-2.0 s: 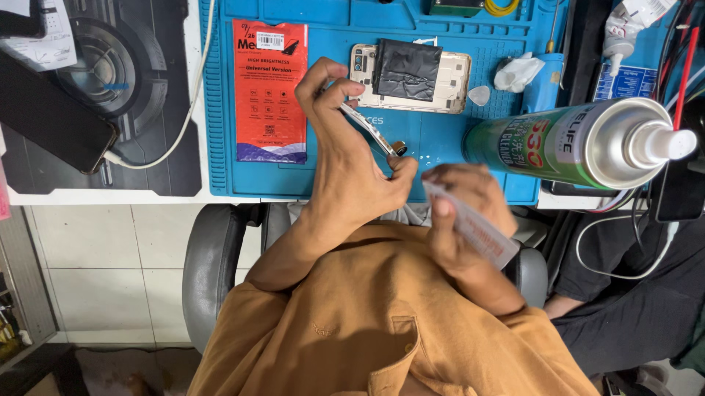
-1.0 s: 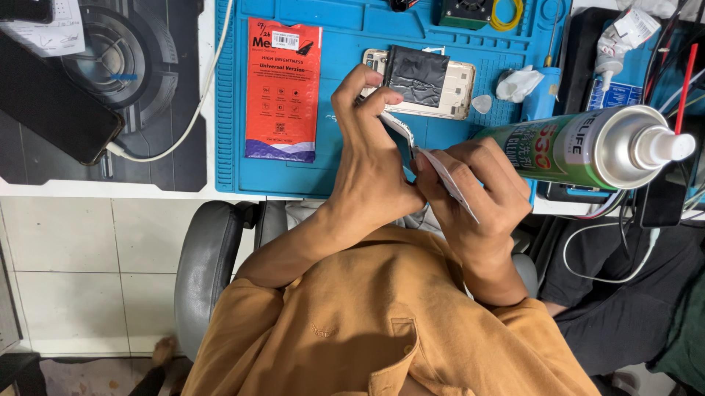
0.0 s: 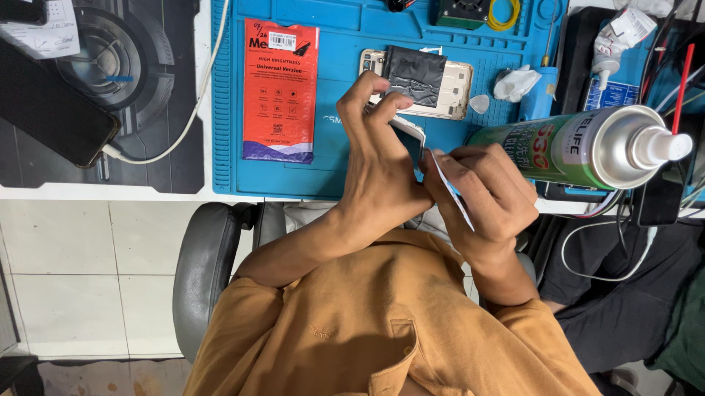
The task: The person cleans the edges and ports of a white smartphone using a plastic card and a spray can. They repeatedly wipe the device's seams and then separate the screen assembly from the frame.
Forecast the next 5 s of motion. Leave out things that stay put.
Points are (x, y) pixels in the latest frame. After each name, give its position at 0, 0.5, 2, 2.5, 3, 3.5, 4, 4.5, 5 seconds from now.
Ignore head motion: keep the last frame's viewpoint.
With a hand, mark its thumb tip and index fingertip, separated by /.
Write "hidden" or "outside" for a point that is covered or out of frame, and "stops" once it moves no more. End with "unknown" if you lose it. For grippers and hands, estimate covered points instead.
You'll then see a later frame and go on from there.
white smartphone: (409, 134) (413, 128) (407, 125) (417, 138) (411, 135) (415, 135) (413, 135) (420, 139) (427, 145)
white plastic certificate card: (452, 190) (451, 169) (459, 157) (495, 163) (470, 178) (457, 186) (465, 173) (474, 168) (483, 163)
left hand: (433, 153)/(403, 95) (434, 144)/(406, 87) (440, 141)/(399, 87) (428, 157)/(414, 102) (432, 157)/(404, 95) (429, 157)/(410, 98) (441, 147)/(408, 99) (437, 153)/(416, 105) (437, 166)/(431, 116)
right hand: (428, 153)/(440, 154) (431, 161)/(439, 144) (428, 143)/(432, 128) (445, 132)/(459, 133) (435, 150)/(447, 149) (436, 156)/(445, 148) (438, 150)/(441, 138) (440, 147)/(448, 130) (441, 151)/(457, 143)

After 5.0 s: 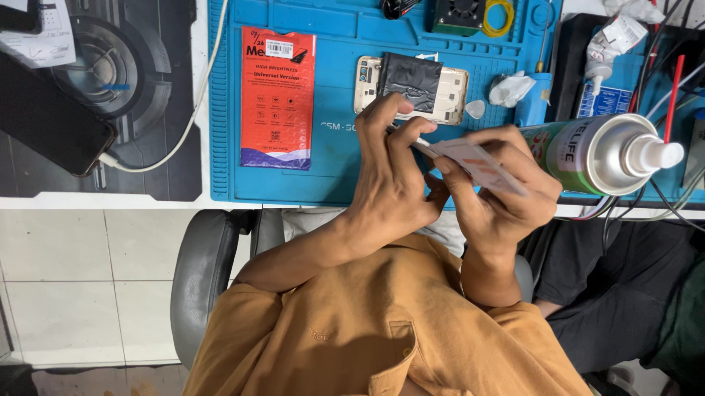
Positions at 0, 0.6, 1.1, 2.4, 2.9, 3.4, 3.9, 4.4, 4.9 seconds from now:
white smartphone: (424, 148) (429, 153) (431, 154) (417, 146) (407, 140) (404, 143) (411, 153) (413, 161) (423, 143)
white plastic certificate card: (480, 166) (494, 175) (494, 191) (502, 181) (490, 179) (484, 185) (482, 187) (471, 197) (477, 203)
left hand: (435, 170)/(428, 120) (437, 170)/(430, 120) (438, 171)/(429, 119) (434, 176)/(437, 104) (423, 168)/(430, 95) (425, 177)/(431, 107) (424, 173)/(424, 125) (425, 178)/(428, 126) (442, 179)/(448, 147)
right hand: (438, 155)/(455, 147) (447, 159)/(466, 151) (451, 162)/(464, 164) (455, 165)/(468, 164) (443, 161)/(453, 162) (441, 166)/(452, 162) (439, 173)/(445, 162) (437, 184)/(442, 172) (457, 192)/(465, 168)

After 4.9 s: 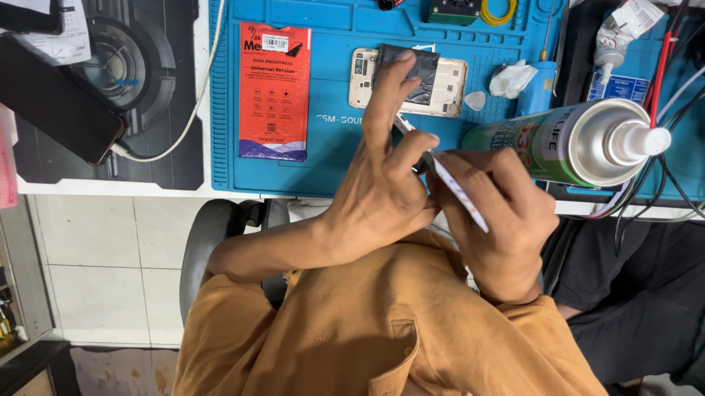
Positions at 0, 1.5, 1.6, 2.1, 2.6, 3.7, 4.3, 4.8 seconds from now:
white smartphone: (407, 131) (408, 133) (408, 132) (403, 122) (405, 123) (404, 132) (404, 128) (404, 114)
white plastic certificate card: (459, 191) (458, 189) (458, 184) (473, 145) (458, 156) (470, 122) (507, 74) (489, 52)
green spray can: (563, 143) (563, 143) (563, 143) (563, 143) (563, 143) (563, 143) (560, 129) (490, 180)
left hand: (432, 170)/(426, 134) (445, 150)/(418, 144) (442, 149)/(419, 143) (440, 153)/(414, 128) (427, 147)/(419, 128) (443, 164)/(376, 71) (431, 150)/(378, 67) (430, 136)/(373, 58)
right hand: (441, 181)/(445, 155) (441, 175)/(440, 149) (444, 168)/(439, 145) (426, 154)/(444, 141) (438, 164)/(449, 139) (426, 152)/(468, 137) (512, 134)/(700, 130) (455, 191)/(520, 118)

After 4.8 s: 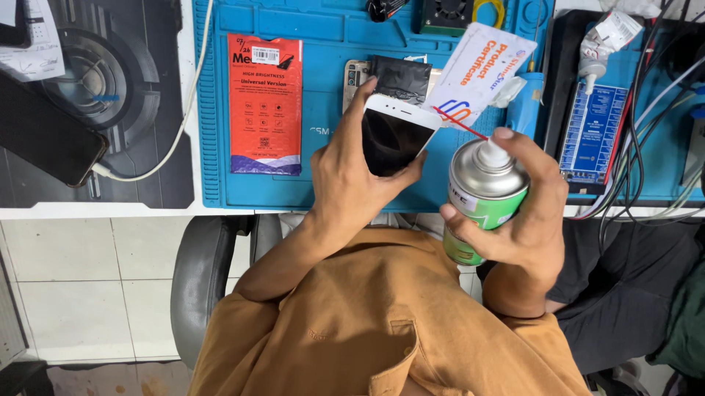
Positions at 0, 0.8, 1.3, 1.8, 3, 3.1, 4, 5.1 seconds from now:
white smartphone: (397, 134) (396, 126) (369, 145) (353, 182) (364, 171) (365, 171) (365, 177) (379, 144)
white plastic certificate card: (480, 76) (472, 69) (464, 131) (433, 186) (436, 170) (436, 171) (440, 182) (458, 192)
green spray can: (483, 200) (503, 179) (544, 168) (546, 160) stops
left hand: (422, 154)/(366, 81) (422, 150)/(365, 70) (391, 180)/(360, 96) (365, 215)/(358, 142) (375, 205)/(369, 134) (375, 208)/(369, 135) (377, 212)/(367, 136) (418, 173)/(383, 139)
right hand: (447, 207)/(510, 140) (471, 186)/(554, 113) (493, 167)/(675, 155) (423, 218)/(412, 196) (411, 168)/(406, 170) (412, 167)/(407, 170) (412, 176)/(408, 180) (410, 166)/(435, 166)

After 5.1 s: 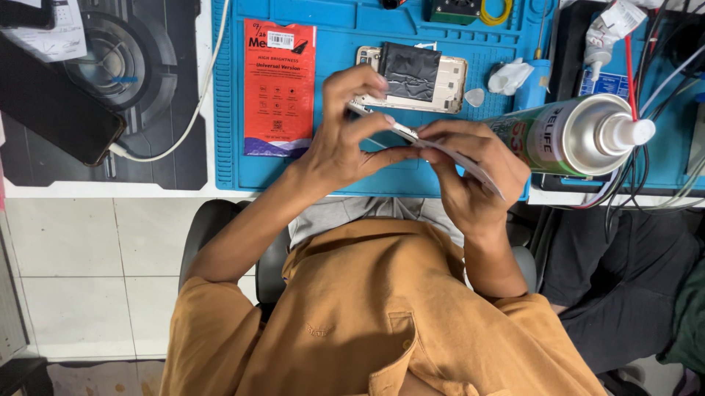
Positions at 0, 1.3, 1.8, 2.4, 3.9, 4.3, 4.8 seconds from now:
white smartphone: (388, 123) (406, 130) (407, 140) (401, 144) (381, 139) (379, 138) (373, 129)
white plastic certificate card: (465, 166) (466, 176) (447, 198) (444, 196) (421, 172) (424, 186) (421, 187)
left hand: (424, 154)/(392, 115) (415, 153)/(424, 128) (405, 168)/(425, 138) (401, 175)/(424, 149) (406, 158)/(410, 146) (416, 156)/(398, 141) (414, 155)/(360, 110)
right hand: (418, 142)/(443, 141) (433, 144)/(446, 140) (425, 163)/(438, 159) (420, 159)/(427, 158) (399, 164)/(407, 153) (389, 171)/(405, 161) (384, 167)/(401, 160)

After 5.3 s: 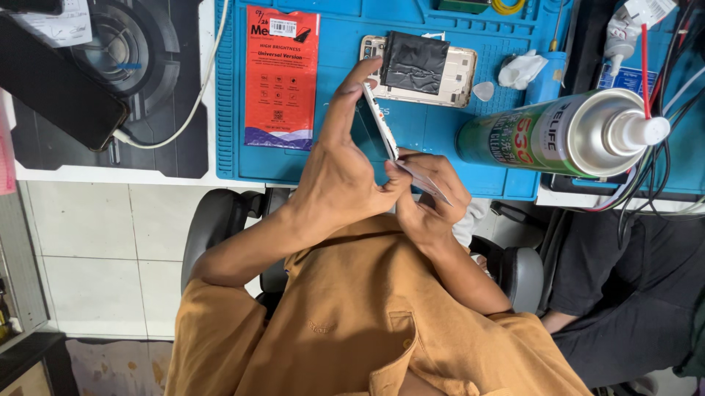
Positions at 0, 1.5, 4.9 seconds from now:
white smartphone: (376, 126) (346, 117) (409, 153)
white plastic certificate card: (424, 181) (431, 83) (405, 91)
left hand: (393, 161)/(366, 81) (326, 119)/(349, 75) (388, 187)/(377, 97)
right hand: (390, 165)/(401, 162) (396, 103)/(405, 95) (494, 45)/(495, 26)

